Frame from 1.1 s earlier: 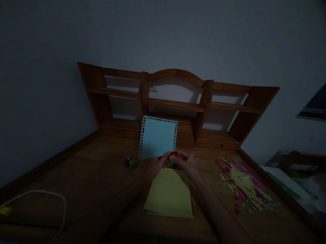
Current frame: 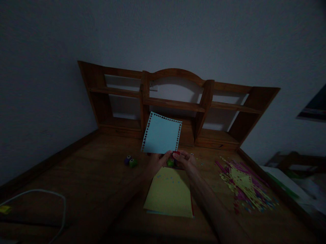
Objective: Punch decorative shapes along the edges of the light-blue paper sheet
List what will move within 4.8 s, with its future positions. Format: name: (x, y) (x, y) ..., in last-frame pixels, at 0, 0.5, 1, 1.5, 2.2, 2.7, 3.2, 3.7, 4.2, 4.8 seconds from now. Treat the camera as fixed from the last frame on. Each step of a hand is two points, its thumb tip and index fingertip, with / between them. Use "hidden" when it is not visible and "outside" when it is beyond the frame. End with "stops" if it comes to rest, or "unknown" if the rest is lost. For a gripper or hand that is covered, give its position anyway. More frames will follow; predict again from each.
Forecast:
light-blue paper sheet: (162, 134) (161, 146) (159, 145) (159, 146) (163, 148) (159, 146) stops

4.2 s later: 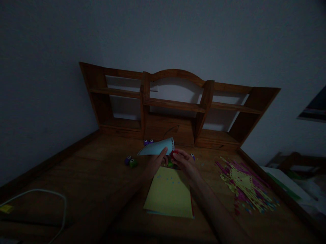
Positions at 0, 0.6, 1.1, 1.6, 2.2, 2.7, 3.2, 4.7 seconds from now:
light-blue paper sheet: (158, 148) (159, 148) (161, 149) (160, 148) (161, 148) hidden hidden (159, 185)

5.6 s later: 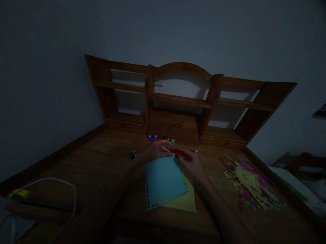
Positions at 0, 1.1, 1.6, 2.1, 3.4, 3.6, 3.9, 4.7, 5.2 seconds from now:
light-blue paper sheet: (164, 180) (163, 179) (163, 178) (165, 178) (165, 185) (165, 183) (167, 163) (178, 165) (178, 166)
red craft punch: (179, 153) (178, 152) (179, 152) (178, 151) (191, 145) (190, 147) (190, 146) (186, 145) (181, 149)
left hand: (172, 156)/(173, 149) (172, 155)/(173, 149) (172, 155)/(173, 149) (172, 153)/(173, 148) (175, 162)/(174, 161) (175, 159)/(175, 158) (168, 143)/(168, 141) (178, 150)/(177, 149) (177, 150)/(176, 148)
right hand: (179, 156)/(174, 149) (177, 155)/(175, 148) (178, 156)/(175, 148) (179, 155)/(178, 147) (192, 144)/(193, 140) (192, 145)/(192, 143) (191, 145)/(190, 144) (185, 150)/(185, 138) (178, 156)/(180, 140)

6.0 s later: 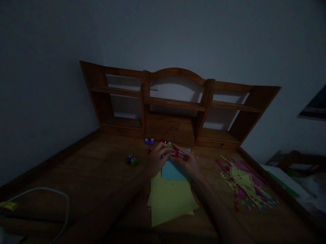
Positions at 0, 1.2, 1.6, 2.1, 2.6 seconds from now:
right hand: (173, 160)/(174, 145) (172, 160)/(173, 147) (171, 160)/(172, 148) (172, 160)/(172, 150) (171, 162)/(170, 151)

